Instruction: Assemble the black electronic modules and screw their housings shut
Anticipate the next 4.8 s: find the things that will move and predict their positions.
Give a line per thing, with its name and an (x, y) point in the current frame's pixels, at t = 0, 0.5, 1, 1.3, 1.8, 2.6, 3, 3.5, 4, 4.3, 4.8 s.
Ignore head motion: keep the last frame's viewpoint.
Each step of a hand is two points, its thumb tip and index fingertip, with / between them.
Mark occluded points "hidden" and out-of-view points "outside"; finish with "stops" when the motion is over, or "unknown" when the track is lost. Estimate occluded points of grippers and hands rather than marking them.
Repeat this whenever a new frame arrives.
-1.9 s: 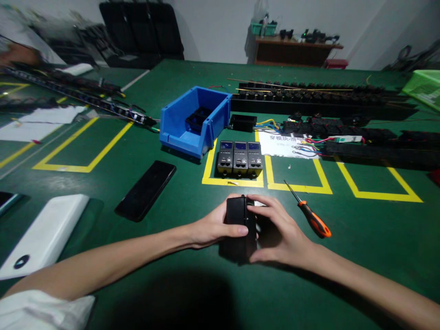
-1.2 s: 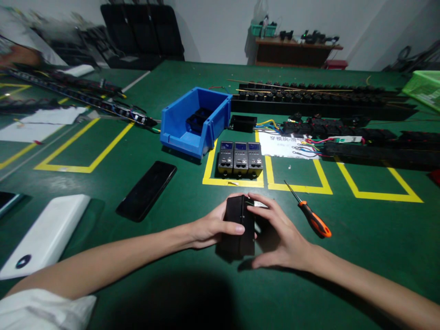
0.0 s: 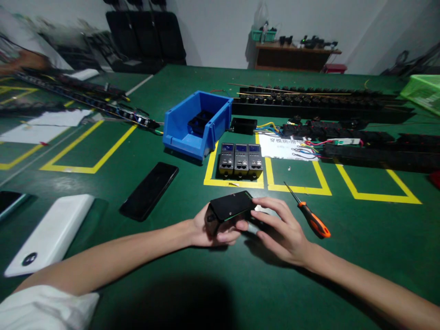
black electronic module housing: (230, 212) (231, 213) (232, 217) (232, 222) (234, 223) (234, 224) (237, 223) (240, 202) (234, 202) stops
left hand: (237, 203)/(247, 217) (235, 211)/(246, 224) (236, 196)/(248, 222) (238, 199)/(245, 225) (240, 204)/(244, 235) (237, 205)/(243, 237) (239, 206)/(253, 238) (244, 216)/(246, 202) (240, 213)/(232, 191) stops
right hand: (261, 234)/(252, 215) (262, 237)/(252, 218) (261, 236)/(253, 219) (251, 237)/(239, 219) (244, 233)/(236, 218) (246, 234)/(234, 220) (252, 237)/(240, 216) (253, 213)/(251, 197) (245, 218)/(247, 205) (246, 219)/(243, 199) (247, 221)/(242, 204)

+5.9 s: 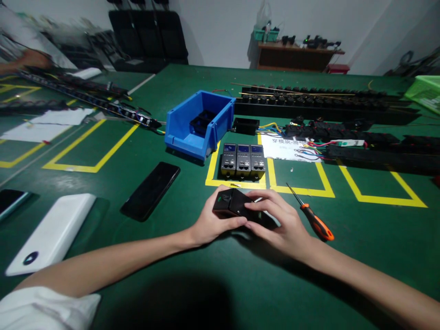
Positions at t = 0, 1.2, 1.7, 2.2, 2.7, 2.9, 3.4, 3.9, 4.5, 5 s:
black electronic module housing: (237, 206) (234, 211) (231, 215) (230, 216) (228, 215) (228, 215) (228, 214) (228, 207) stops
orange and black screwdriver: (313, 219) (313, 219) (313, 219) (313, 219) (311, 215) (311, 214) (305, 215) (282, 201) stops
left hand: (246, 220)/(236, 198) (237, 199)/(246, 185) (244, 214)/(240, 185) (245, 215)/(241, 191) (244, 213)/(238, 186) (244, 213)/(236, 186) (244, 215)/(233, 183) (241, 209)/(238, 188) stops
right hand: (250, 225)/(246, 210) (254, 218)/(243, 213) (254, 223)/(244, 204) (252, 224)/(242, 207) (280, 209)/(273, 193) (299, 218)/(301, 200) (301, 212)/(293, 202) (288, 208)/(285, 203) (288, 210)/(290, 203) (289, 210)/(291, 204)

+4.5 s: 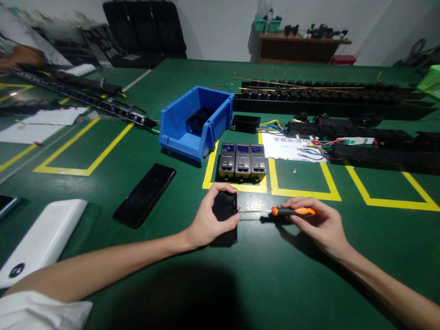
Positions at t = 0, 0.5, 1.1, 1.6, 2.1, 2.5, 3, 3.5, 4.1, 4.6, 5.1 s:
right hand: (291, 217)/(293, 211) (291, 218)/(294, 211) (291, 221)/(291, 212) (297, 220)/(296, 208) (294, 218)/(298, 210) (292, 220)/(295, 213) (291, 223)/(293, 214) (291, 223)/(291, 214) (292, 222)/(291, 214) (302, 222)/(299, 211) (300, 219)/(296, 210)

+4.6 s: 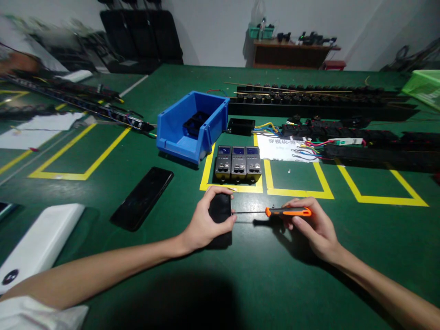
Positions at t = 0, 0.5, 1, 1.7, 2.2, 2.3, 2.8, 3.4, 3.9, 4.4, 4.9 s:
right hand: (296, 219)/(293, 209) (294, 216)/(290, 208) (292, 215)/(289, 209) (292, 214)/(288, 213) (294, 216)/(290, 208) (293, 216)/(289, 208) (292, 216)/(288, 209) (288, 220)/(288, 225) (285, 219)/(282, 215) (284, 223)/(281, 213) (284, 224)/(279, 221)

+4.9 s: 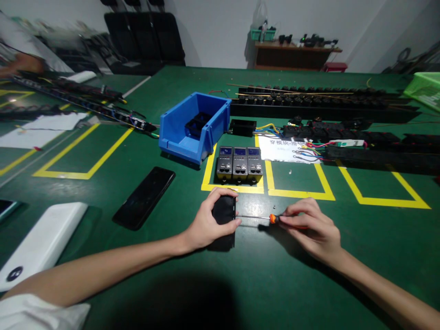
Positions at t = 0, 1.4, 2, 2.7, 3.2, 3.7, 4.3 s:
black electronic module housing: (223, 220) (249, 284) (251, 231) (249, 223) (244, 221) (231, 215) (228, 217)
orange and black screwdriver: (280, 219) (262, 230) (275, 204) (275, 211) (270, 207) (282, 210) (281, 213)
left hand: (241, 222)/(236, 199) (254, 310)/outside (267, 244)/(263, 207) (266, 248)/(263, 205) (258, 229)/(263, 211) (245, 214)/(245, 195) (241, 211)/(242, 199)
right hand: (285, 225)/(280, 222) (256, 264)/(247, 237) (271, 223)/(258, 203) (262, 231)/(262, 211) (258, 223)/(259, 211) (282, 216)/(276, 206) (282, 218)/(273, 210)

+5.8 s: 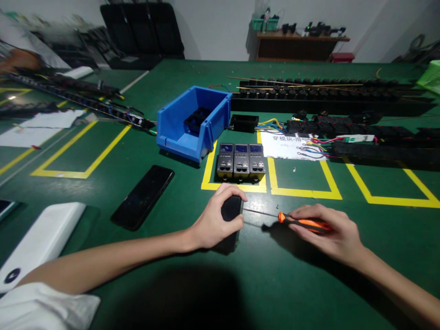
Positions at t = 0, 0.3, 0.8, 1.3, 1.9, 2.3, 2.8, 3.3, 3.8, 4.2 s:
orange and black screwdriver: (289, 220) (290, 221) (289, 219) (287, 216) (286, 212) (286, 212) (284, 211) (287, 207) (286, 208) (285, 209)
right hand: (293, 229)/(292, 220) (291, 225)/(296, 222) (289, 221)/(296, 222) (286, 215)/(293, 219) (293, 218)/(292, 211) (290, 215)/(287, 211) (290, 208)/(287, 211) (297, 212)/(297, 204) (295, 209)/(292, 207) (295, 208)/(293, 209)

